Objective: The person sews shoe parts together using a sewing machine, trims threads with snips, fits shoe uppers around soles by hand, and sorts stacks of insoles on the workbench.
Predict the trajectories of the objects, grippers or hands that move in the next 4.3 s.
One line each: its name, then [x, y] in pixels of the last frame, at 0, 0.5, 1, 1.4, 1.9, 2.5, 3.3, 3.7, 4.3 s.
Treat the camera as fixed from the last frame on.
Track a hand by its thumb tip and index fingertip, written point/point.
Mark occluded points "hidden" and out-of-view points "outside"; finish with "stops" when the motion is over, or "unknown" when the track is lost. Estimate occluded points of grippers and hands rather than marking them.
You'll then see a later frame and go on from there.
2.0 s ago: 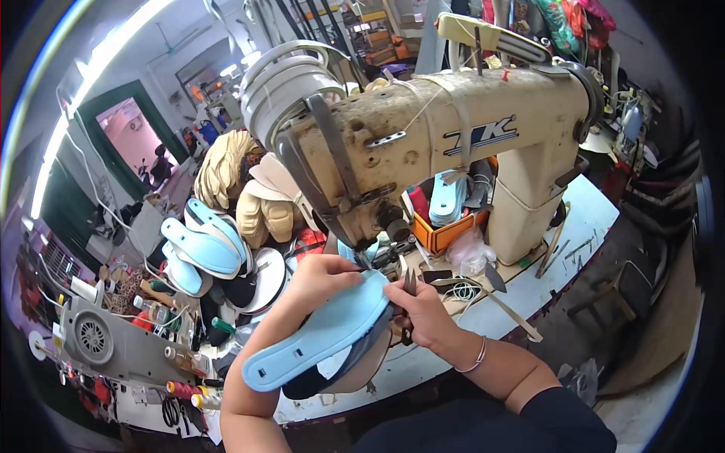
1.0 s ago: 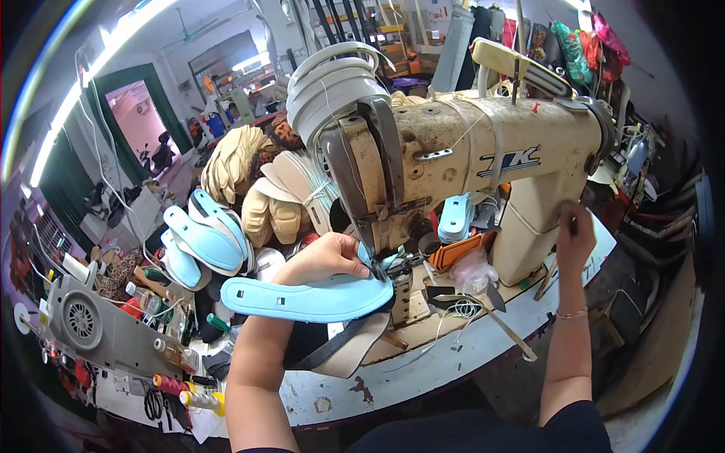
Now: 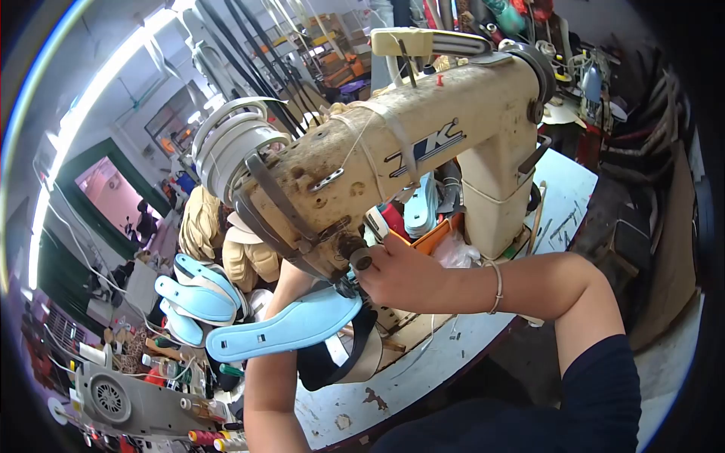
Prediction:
black and beige shoe upper: [342, 357] [342, 357] [342, 357] [342, 357] [342, 357] [349, 350] [350, 347] stops
light blue shoe with stitched beige upper: hidden hidden hidden [131, 228] [200, 292] stops
dark metal thread snips: hidden hidden [361, 297] [397, 320] [429, 339] [378, 312] [377, 325] [376, 325] [377, 310]
left hand: [333, 237]/[325, 209] [347, 232]/[340, 201] [337, 226]/[334, 212] [154, 263]/[156, 259] [237, 383]/[236, 374] [335, 322]/[344, 306] [339, 327]/[350, 308] [340, 327]/[348, 307] [345, 324]/[346, 304]
right hand: [382, 282]/[377, 268] [375, 287]/[367, 271] [374, 283]/[362, 268] [457, 303]/[444, 289] [424, 337]/[420, 331] [358, 323]/[360, 327] [357, 329]/[361, 333] [355, 330]/[359, 332] [354, 320]/[354, 327]

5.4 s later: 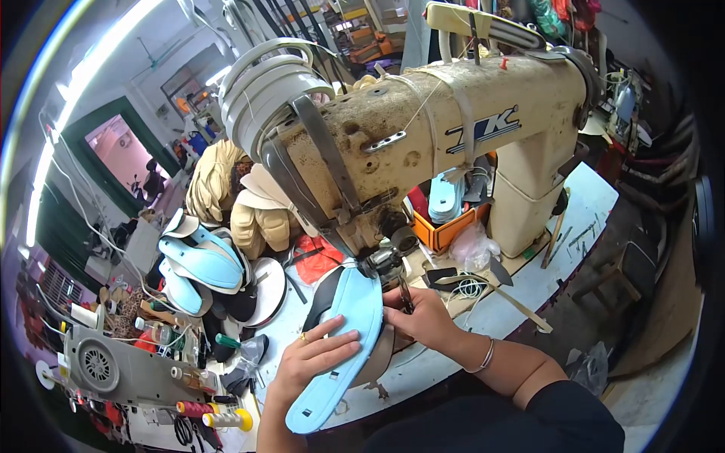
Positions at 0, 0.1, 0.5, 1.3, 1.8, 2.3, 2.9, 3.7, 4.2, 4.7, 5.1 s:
light blue insole with slots: [343, 349] [346, 351] [361, 350] [365, 350] [365, 338] [360, 324] [366, 322] [340, 291] [366, 315] [366, 307] [365, 299]
black and beige shoe upper: [365, 345] [369, 343] [333, 310] [322, 308] [324, 299] [328, 300] [331, 306] [371, 357] [338, 327] [350, 337] [354, 344]
dark metal thread snips: [406, 297] [405, 293] [406, 319] [416, 311] [417, 295] [416, 288] [415, 294] [425, 314] [415, 309] [416, 283] [420, 275]
left hand: [346, 365]/[361, 344] [349, 366]/[365, 347] [352, 349]/[379, 330] [362, 356]/[384, 330] [363, 344]/[385, 325] [341, 321]/[339, 307] [377, 323]/[371, 311] [346, 326]/[354, 308] [355, 341]/[380, 321] [350, 322]/[375, 314] [353, 314]/[368, 299]
right hand: [381, 312]/[378, 305] [381, 310]/[377, 304] [386, 334]/[390, 322] [388, 330]/[384, 327] [391, 311]/[388, 307] [386, 300]/[382, 295] [386, 303]/[389, 303] [395, 337]/[397, 334] [389, 324]/[388, 322] [386, 302]/[381, 302] [387, 294]/[381, 293]

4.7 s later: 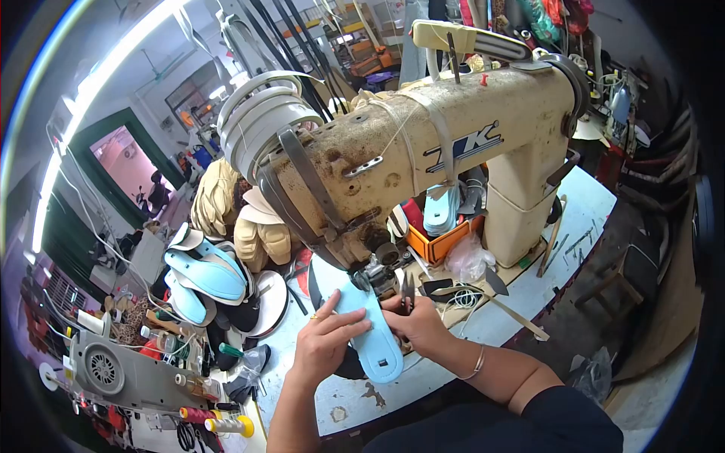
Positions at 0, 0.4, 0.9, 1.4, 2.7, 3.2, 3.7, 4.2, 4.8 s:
light blue insole with slots: [361, 317] [360, 309] [367, 307] [366, 308] [356, 308] [356, 304] stops
black and beige shoe upper: [346, 345] [349, 352] [338, 348] [368, 347] [329, 320] [330, 312] [331, 309] [331, 305] [370, 328]
dark metal thread snips: [408, 294] [411, 287] [406, 304] [414, 317] [412, 314] [413, 303] [412, 308] [411, 303] [409, 296]
left hand: [345, 332]/[368, 324] [348, 324]/[361, 310] [406, 365]/[396, 364] [369, 323]/[359, 310] [351, 340]/[379, 325] [355, 337]/[382, 317] [362, 343]/[384, 323] [362, 340]/[380, 320] [355, 322]/[372, 308]
right hand: [378, 312]/[374, 312] [379, 305]/[375, 304] [383, 329]/[383, 319] [392, 335]/[393, 330] [387, 338]/[383, 334] [387, 326]/[381, 322] [387, 328]/[380, 325] [384, 324]/[376, 319] [381, 311]/[372, 307]

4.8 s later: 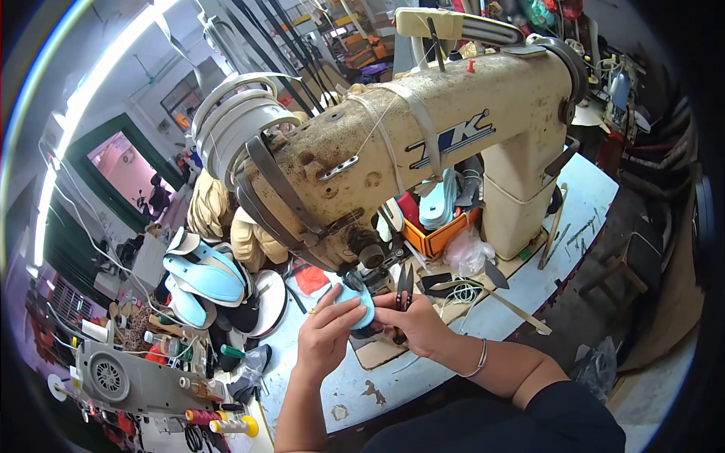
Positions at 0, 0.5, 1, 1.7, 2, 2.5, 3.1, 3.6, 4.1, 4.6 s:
light blue insole with slots: [351, 300] [350, 297] [347, 293] [345, 292] [344, 294] [341, 290] [333, 291] [326, 295] [320, 298] [317, 313]
black and beige shoe upper: [364, 328] [359, 323] [331, 334] [364, 344] [362, 344] [357, 343] [355, 346] [355, 349] stops
dark metal thread snips: [403, 294] [406, 291] [399, 311] [414, 320] [412, 323] [406, 309] [400, 295] [398, 298] [396, 300] [392, 300]
left hand: [349, 322]/[364, 308] [343, 313]/[361, 303] [375, 368]/[373, 355] [338, 310]/[351, 300] [341, 313]/[356, 304] [337, 310]/[354, 300] [347, 309]/[356, 300] [348, 311]/[359, 300] [346, 311]/[352, 295] [347, 318]/[354, 300]
right hand: [375, 311]/[366, 307] [374, 304]/[369, 301] [373, 326]/[374, 311] [388, 342]/[385, 337] [386, 343]/[382, 334] [379, 332]/[375, 325] [371, 316]/[364, 310] [371, 313]/[371, 318] [369, 320]/[371, 324] [362, 317]/[368, 321]

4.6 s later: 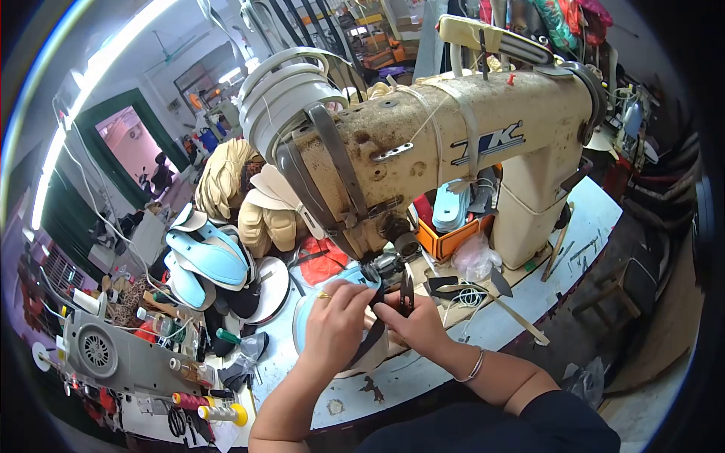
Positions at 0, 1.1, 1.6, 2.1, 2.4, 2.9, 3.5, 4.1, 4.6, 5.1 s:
light blue insole with slots: [331, 301] [337, 329] [352, 332] [365, 336] [365, 335] [370, 337] [378, 335] [379, 324] [378, 329] [384, 337]
black and beige shoe upper: [369, 345] [371, 368] [383, 365] [391, 365] [392, 363] [398, 363] [346, 337] [347, 307] [342, 312] [369, 372]
dark metal thread snips: [407, 294] [410, 304] [412, 304] [412, 296] [412, 294] [420, 294] [422, 296] [412, 308] stops
left hand: [362, 309]/[371, 292] [339, 317]/[353, 303] [358, 331]/[363, 308] [373, 328]/[382, 314] [372, 325]/[379, 310] [383, 322]/[383, 309] [303, 302]/[313, 287] [374, 328]/[377, 320] [392, 350]/[383, 334] [385, 343]/[390, 322]
right hand: [376, 310]/[380, 314] [385, 321]/[382, 318] [386, 322]/[383, 315] [385, 312]/[378, 305] [383, 308]/[377, 303] [389, 311]/[386, 307] [397, 311]/[396, 308] [394, 319]/[395, 323] [396, 313]/[399, 315] [389, 329]/[385, 325]

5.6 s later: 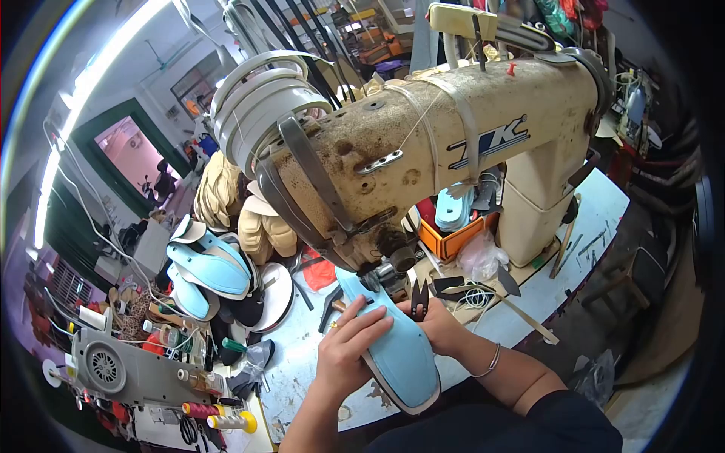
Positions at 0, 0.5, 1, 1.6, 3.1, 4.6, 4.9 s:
light blue insole with slots: [389, 337] [386, 339] [378, 328] [377, 329] [360, 326] [355, 307] [354, 300]
black and beige shoe upper: [379, 376] [374, 377] [350, 334] [348, 336] [332, 333] [327, 306] [322, 295]
dark metal thread snips: [419, 304] [424, 318] [420, 314] [425, 304] [417, 302] [421, 309] [418, 303]
left hand: [382, 345]/[390, 320] [382, 363]/[396, 348] [398, 342]/[403, 330] [362, 336]/[325, 324] [358, 362]/[374, 343] [367, 348]/[380, 332] [369, 341]/[381, 327]
right hand: [394, 329]/[381, 314] [398, 346]/[393, 335] [396, 325]/[394, 322] [400, 324]/[395, 313] [391, 325]/[386, 317] [395, 322]/[384, 319] [395, 314]/[384, 312]

